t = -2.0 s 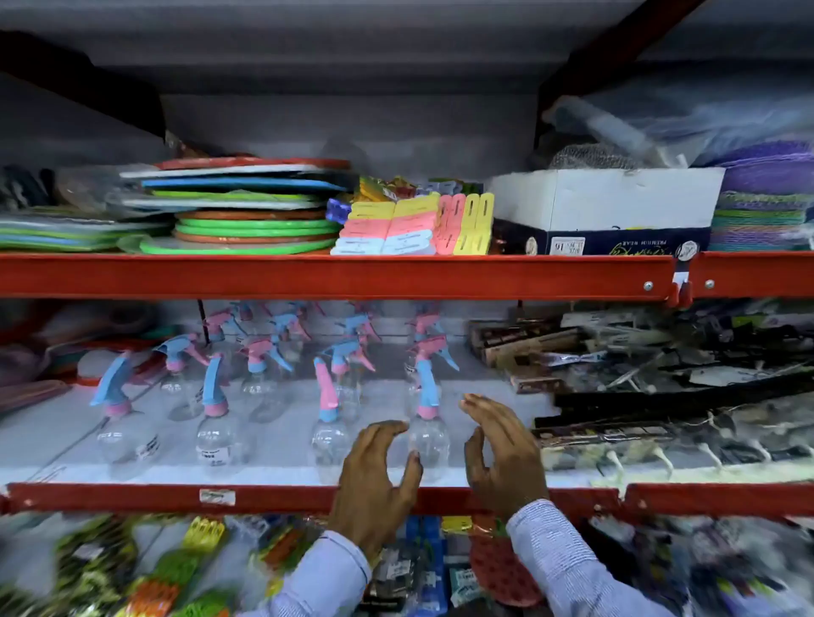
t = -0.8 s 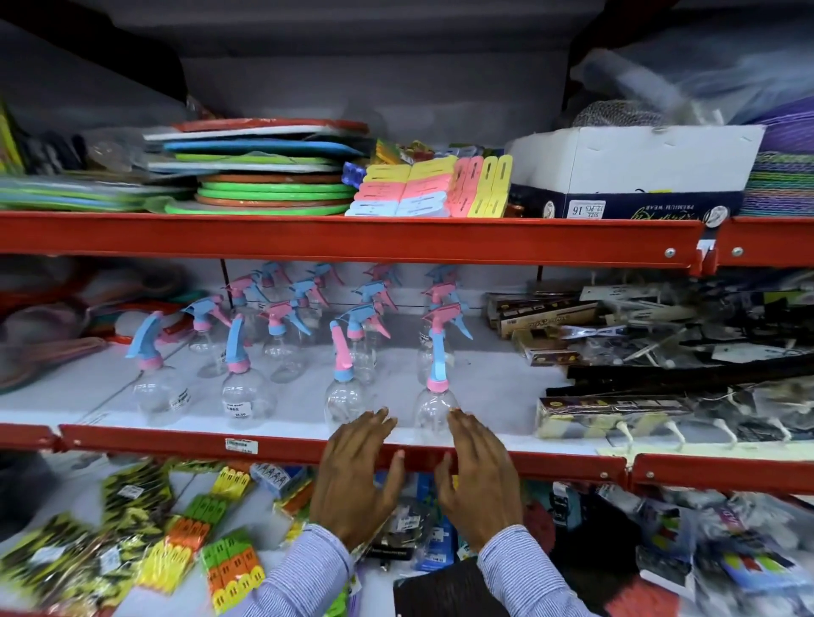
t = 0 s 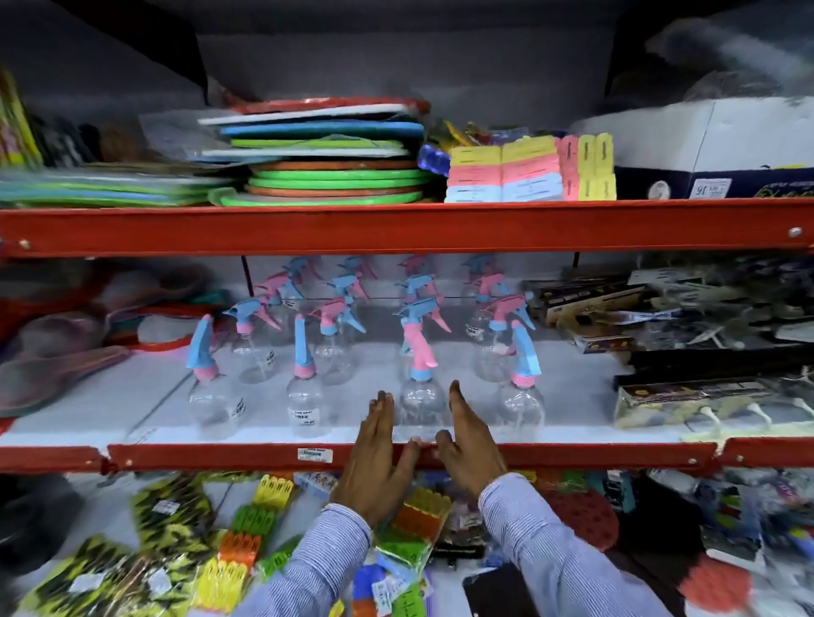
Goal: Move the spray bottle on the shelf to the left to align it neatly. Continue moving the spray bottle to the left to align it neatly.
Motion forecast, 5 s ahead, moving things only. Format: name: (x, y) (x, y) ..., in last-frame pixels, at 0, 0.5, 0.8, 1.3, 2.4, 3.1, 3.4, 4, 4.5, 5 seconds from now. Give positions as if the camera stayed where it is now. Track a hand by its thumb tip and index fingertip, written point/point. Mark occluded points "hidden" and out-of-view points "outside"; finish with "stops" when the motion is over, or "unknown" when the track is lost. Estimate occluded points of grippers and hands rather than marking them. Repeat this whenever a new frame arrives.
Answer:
left hand: (415, 439)/(389, 393) (404, 427)/(402, 385) (403, 434)/(400, 389) (358, 476)/(330, 418) (296, 421)/(289, 378) (268, 459)/(253, 402) (214, 485)/(186, 428) (184, 442)/(172, 392) (179, 436)/(172, 389) (175, 440)/(175, 408)
right hand: (441, 430)/(455, 380) (446, 429)/(440, 387) (442, 438)/(439, 391) (403, 475)/(404, 417) (328, 420)/(333, 378) (309, 447)/(321, 391) (257, 486)/(262, 424) (221, 429)/(245, 382) (223, 429)/(238, 389) (238, 429)/(231, 382)

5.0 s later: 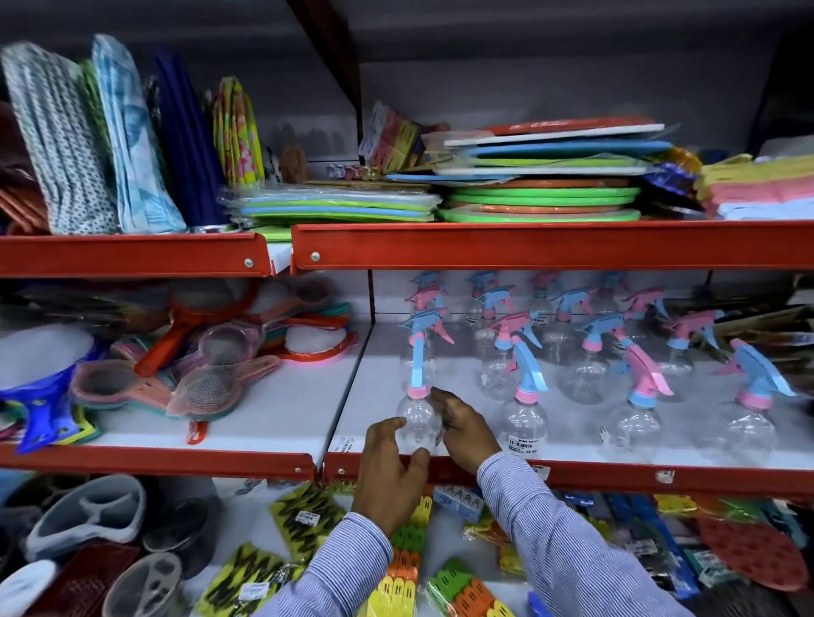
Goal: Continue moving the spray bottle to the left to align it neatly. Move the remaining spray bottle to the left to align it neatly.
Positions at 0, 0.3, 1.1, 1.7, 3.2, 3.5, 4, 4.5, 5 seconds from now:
left hand: (421, 450)/(407, 417) (413, 438)/(408, 407) (403, 436)/(397, 402) (444, 451)/(449, 418) (525, 447)/(504, 405) (524, 445)/(504, 403) (528, 450)/(502, 402) (635, 477)/(619, 415) (664, 458)/(638, 418)
right hand: (450, 441)/(430, 393) (453, 446)/(434, 408) (442, 449)/(438, 407) (526, 455)/(509, 436) (554, 453)/(541, 417) (554, 452)/(541, 419) (565, 458)/(552, 418) (680, 467)/(675, 419) (668, 453)/(644, 404)

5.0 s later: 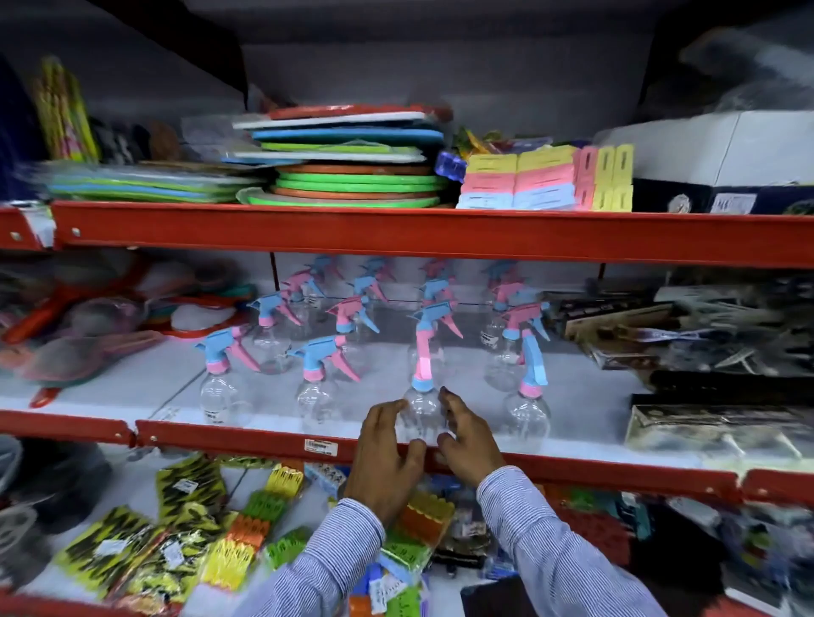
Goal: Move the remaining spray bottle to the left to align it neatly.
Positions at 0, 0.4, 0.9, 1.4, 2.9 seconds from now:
left hand: (416, 439)/(407, 400) (415, 427)/(401, 383) (408, 434)/(401, 393) (409, 436)/(404, 389) (531, 442)/(512, 403)
right hand: (446, 436)/(442, 390) (441, 442)/(441, 409) (443, 440)/(440, 400) (442, 440)/(441, 403) (565, 449)/(553, 416)

